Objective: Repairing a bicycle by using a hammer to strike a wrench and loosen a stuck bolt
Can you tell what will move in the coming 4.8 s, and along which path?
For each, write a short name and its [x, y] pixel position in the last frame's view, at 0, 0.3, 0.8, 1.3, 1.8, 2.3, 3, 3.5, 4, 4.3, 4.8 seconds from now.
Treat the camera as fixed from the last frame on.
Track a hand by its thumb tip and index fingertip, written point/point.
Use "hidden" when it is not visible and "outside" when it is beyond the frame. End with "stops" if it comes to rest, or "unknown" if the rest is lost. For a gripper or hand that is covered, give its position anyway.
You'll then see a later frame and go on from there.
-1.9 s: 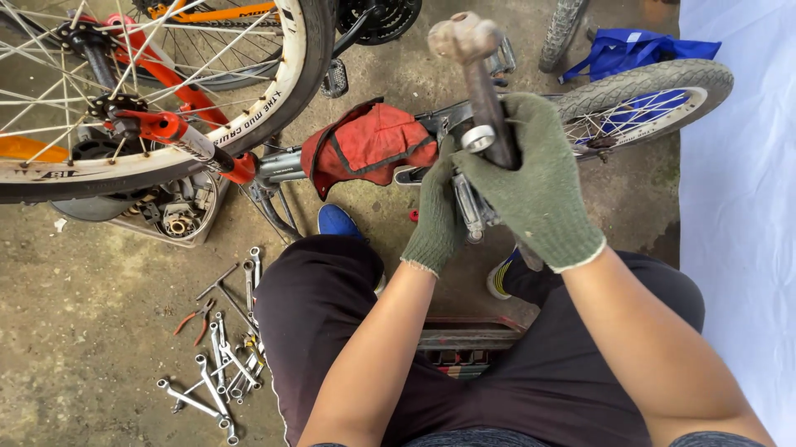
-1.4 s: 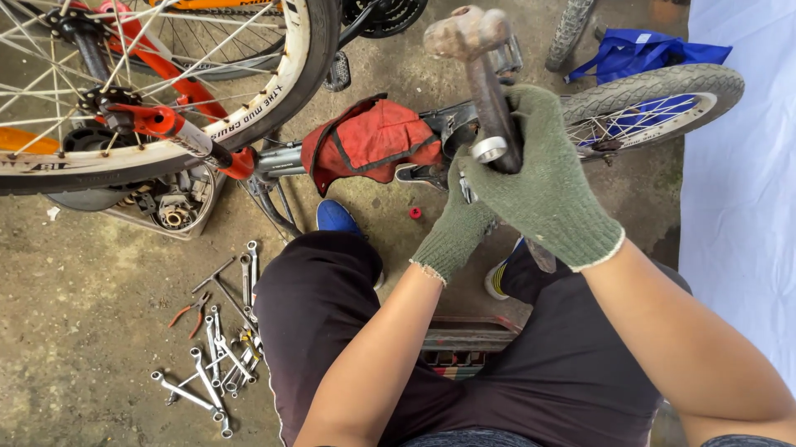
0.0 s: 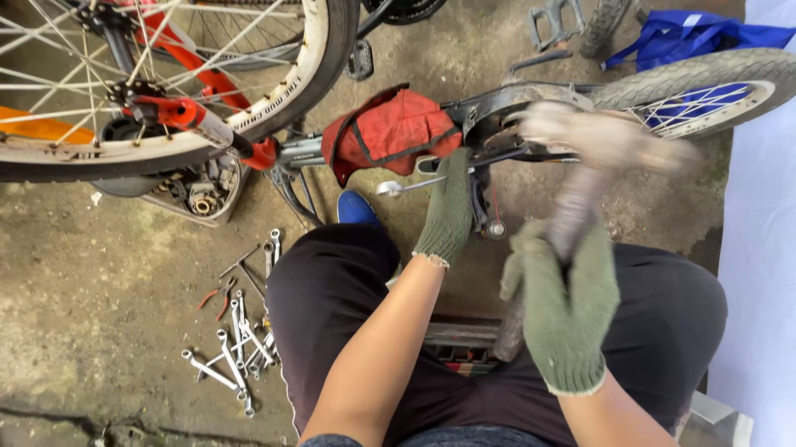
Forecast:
ball-peen hammer: [573, 207] [444, 252] [449, 241] [503, 205] [552, 205] [544, 205] [520, 215] [512, 187] [525, 188] [611, 171] [611, 183]
silver combination wrench: [420, 184] [406, 177] [410, 181] [405, 171] [404, 177] [409, 187] [405, 177] [409, 169] [457, 133] [497, 109] [509, 154]
black bicycle pedal with crank: [479, 205] [479, 205] [479, 205] [479, 205] [479, 205] [479, 205] [479, 205] [479, 205] [479, 205] [535, 176] [516, 203]
left hand: [461, 156]/[479, 163] [471, 164]/[475, 174] [439, 162]/[451, 149] [452, 146]/[473, 140] [465, 159]/[462, 157] [472, 183]/[461, 162] [443, 155]/[445, 146] [451, 162]/[459, 158] [492, 138]/[478, 140] [520, 131]/[499, 141] [516, 168]/[515, 165]
right hand: [533, 246]/[550, 200] [444, 293]/[450, 245] [448, 277]/[454, 247] [479, 252]/[491, 216] [502, 235]/[515, 219] [497, 243]/[513, 221] [487, 244]/[526, 203] [490, 192]/[510, 186] [496, 198]/[518, 189] [560, 171]/[576, 179] [574, 187]/[590, 189]

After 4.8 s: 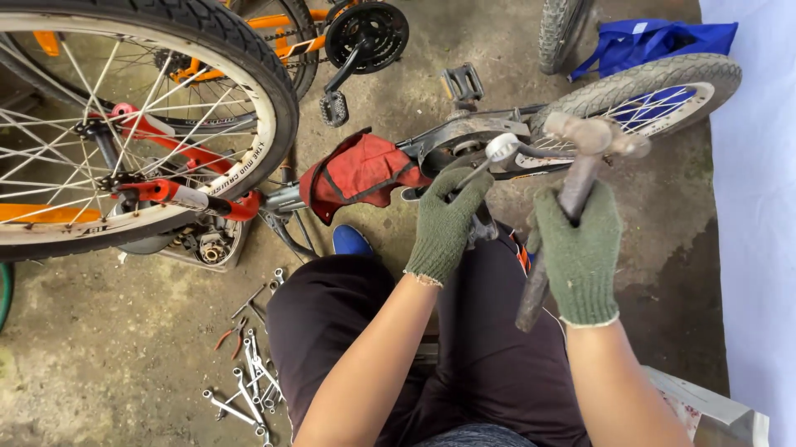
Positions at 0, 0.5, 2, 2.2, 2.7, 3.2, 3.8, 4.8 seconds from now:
ball-peen hammer: [576, 189] [628, 202] [519, 213] [517, 210] [505, 213] [496, 204] [485, 206] [497, 210]
silver combination wrench: [476, 171] [468, 161] [502, 183] [504, 179] [470, 166] [448, 177] [422, 189] [402, 191]
black bicycle pedal with crank: [481, 225] [479, 218] hidden hidden hidden [455, 223] [441, 222] [430, 216]
left hand: [484, 185]/[486, 180] [473, 178]/[474, 170] [496, 181]/[482, 173] [498, 182]/[488, 174] [513, 156]/[502, 155] [432, 153]/[446, 179] [409, 205]/[415, 176] [397, 211]/[395, 178]
right hand: [540, 197]/[557, 197] [593, 213]/[602, 201] [495, 209]/[507, 202] [495, 208]/[510, 193] [486, 215]/[502, 191] [478, 214]/[502, 189] [467, 224]/[483, 187] [475, 222]/[489, 198]

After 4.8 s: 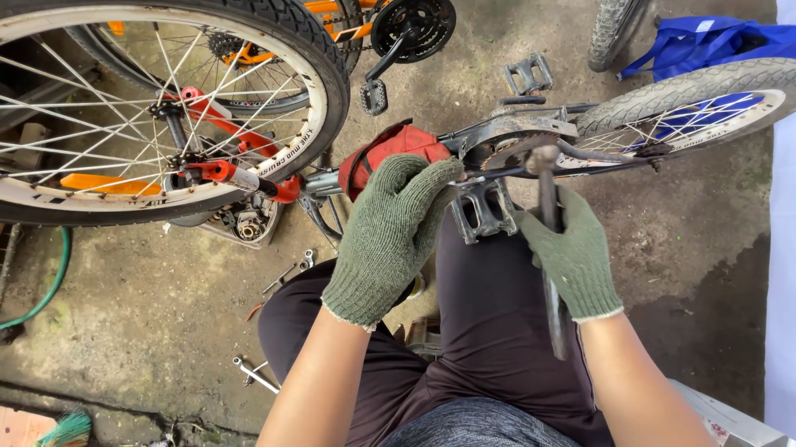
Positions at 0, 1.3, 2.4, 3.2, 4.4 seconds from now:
ball-peen hammer: [549, 211] [587, 198] [492, 224] [540, 206] [491, 228]
silver combination wrench: [458, 183] [440, 185] [415, 179] [425, 179] [426, 178]
black bicycle pedal with crank: [483, 211] [466, 205] stops
left hand: [449, 202]/[453, 168] [422, 204]/[433, 171] [394, 194]/[401, 162] [391, 201]/[410, 164] [411, 166]/[387, 179]
right hand: [523, 222]/[541, 197] [568, 248]/[565, 206] [499, 277]/[494, 247] [513, 270]/[517, 220] [491, 274]/[486, 249]

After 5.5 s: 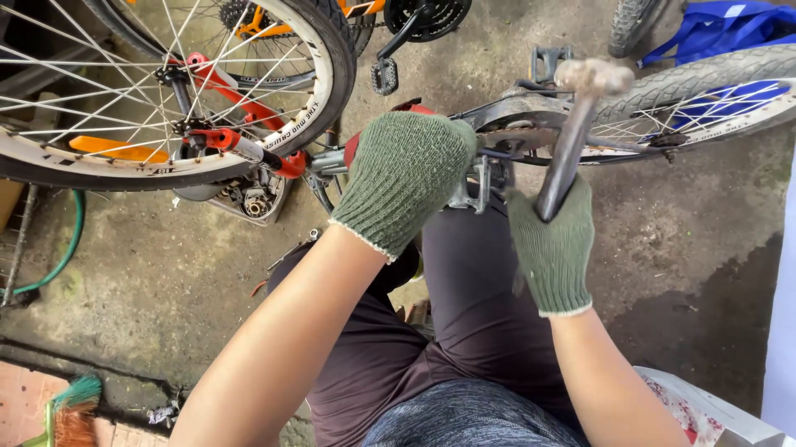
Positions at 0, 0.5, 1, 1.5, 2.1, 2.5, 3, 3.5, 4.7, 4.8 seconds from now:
ball-peen hammer: [565, 159] [551, 150] [541, 144] [542, 149] [575, 160] [552, 161] [574, 174] [527, 157] [597, 164] [597, 168]
silver combination wrench: hidden hidden hidden hidden [475, 154] [476, 156] [477, 159] [537, 156] [472, 159] [472, 159]
black bicycle pedal with crank: [473, 185] [500, 199] [507, 197] [504, 196] [489, 188] [508, 191] [486, 178] stops
left hand: [447, 139]/[434, 150] [469, 155]/[474, 143] [503, 126]/[486, 134] [513, 155]/[481, 161] [477, 200]/[477, 129] [532, 158]/[530, 123] [476, 172]/[483, 144] [527, 156]/[540, 117] [427, 193]/[424, 171] [421, 194]/[420, 179]
right hand: [509, 188]/[549, 181] [525, 172]/[543, 174] [518, 183]/[546, 164] [520, 187]/[538, 177] [532, 202]/[576, 180] [521, 199]/[551, 183] [542, 213]/[549, 207] [505, 183]/[532, 172] [570, 220]/[565, 193] [572, 224]/[568, 204]

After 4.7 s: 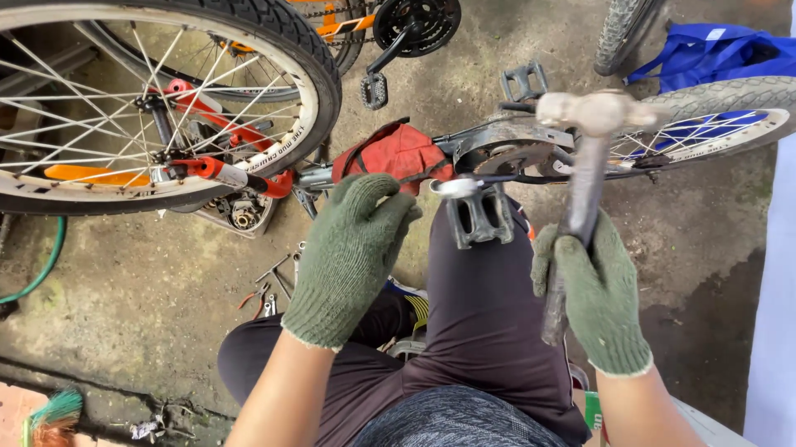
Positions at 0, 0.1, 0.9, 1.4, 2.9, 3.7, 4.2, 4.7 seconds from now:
ball-peen hammer: [582, 192] [582, 197] [500, 201] [572, 194] [522, 209] [518, 205] [500, 202] [512, 196]
silver combination wrench: [458, 187] [458, 187] [439, 181] [426, 179] [435, 180] [427, 187] [415, 182] [410, 175]
left hand: [412, 219]/[409, 198] [407, 219]/[406, 205] [409, 197]/[434, 163] [389, 204]/[413, 165] [418, 170]/[420, 167] [429, 190]/[406, 191] [404, 172]/[386, 170] [393, 165]/[387, 162]
right hand: [555, 247]/[550, 220] [556, 252]/[553, 231] [480, 254]/[491, 225] [540, 248]/[540, 221] [497, 242]/[518, 233] [505, 238]/[506, 231] [487, 247]/[495, 254] [487, 243]/[489, 256]

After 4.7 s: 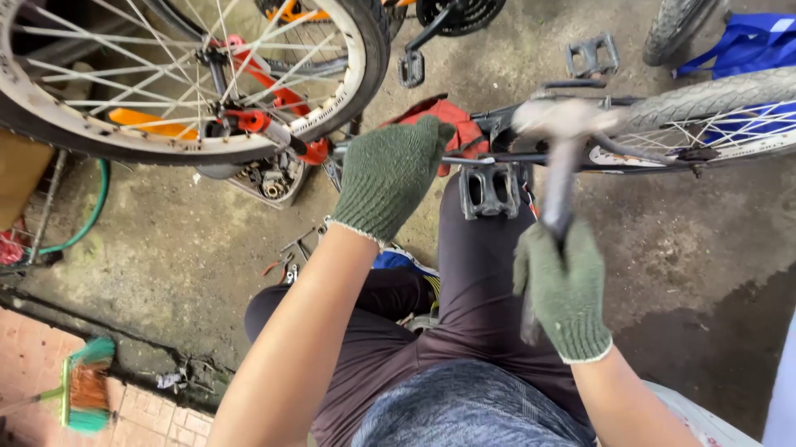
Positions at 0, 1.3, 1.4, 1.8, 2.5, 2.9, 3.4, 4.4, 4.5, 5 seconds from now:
ball-peen hammer: [558, 189] [565, 197] [488, 217] [488, 216] [487, 213] [499, 212] [581, 170] [512, 189] [597, 156] [572, 154]
silver combination wrench: [454, 160] [448, 165] [438, 157] [436, 158] [435, 155] [438, 161] [440, 160] [452, 159] [460, 165] [461, 156]
left hand: [440, 147]/[432, 144] [432, 140]/[423, 135] [433, 137]/[424, 131] [435, 128]/[422, 124] [423, 125]/[410, 122] [422, 125]/[418, 114] [424, 129]/[415, 94] [457, 129]/[407, 72] [459, 126]/[408, 67] [472, 121]/[412, 50]
right hand: [527, 234]/[527, 249] [506, 232]/[513, 235] [476, 248]/[496, 230] [474, 240]/[488, 233] [475, 246]/[493, 232] [483, 245]/[502, 229] [520, 223]/[529, 209] [497, 239]/[508, 214] [547, 215]/[556, 186] [534, 214]/[538, 188]

